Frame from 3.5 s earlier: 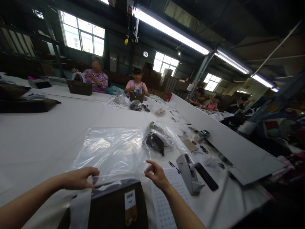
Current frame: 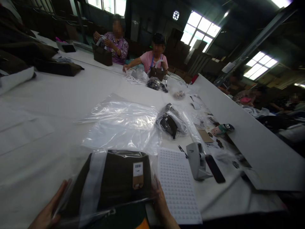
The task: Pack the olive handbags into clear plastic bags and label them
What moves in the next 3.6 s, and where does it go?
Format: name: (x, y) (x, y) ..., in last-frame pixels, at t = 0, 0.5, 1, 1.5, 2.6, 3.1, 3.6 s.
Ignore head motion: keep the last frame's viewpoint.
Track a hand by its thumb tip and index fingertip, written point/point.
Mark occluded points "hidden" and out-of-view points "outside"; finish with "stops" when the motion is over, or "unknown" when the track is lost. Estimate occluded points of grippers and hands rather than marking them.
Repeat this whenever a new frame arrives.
olive handbag with tag: hidden (115, 185) (118, 189) (119, 185) (124, 180) stops
clear plastic bag: hidden (112, 188) (110, 198) (119, 189) (120, 180) stops

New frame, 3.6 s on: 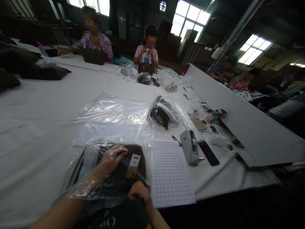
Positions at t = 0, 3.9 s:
olive handbag with tag: (110, 170) (107, 179)
clear plastic bag: (107, 172) (111, 186)
left hand: (126, 151)/(127, 152) outside
right hand: (128, 192)/(126, 200) (149, 173)/(153, 169)

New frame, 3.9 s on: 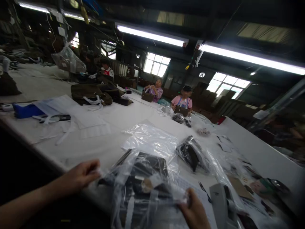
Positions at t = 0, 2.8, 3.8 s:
olive handbag with tag: (142, 181) (143, 153) (143, 153)
clear plastic bag: (142, 190) hidden (152, 158)
right hand: (181, 189)/(185, 189) (213, 214)/(210, 209) outside

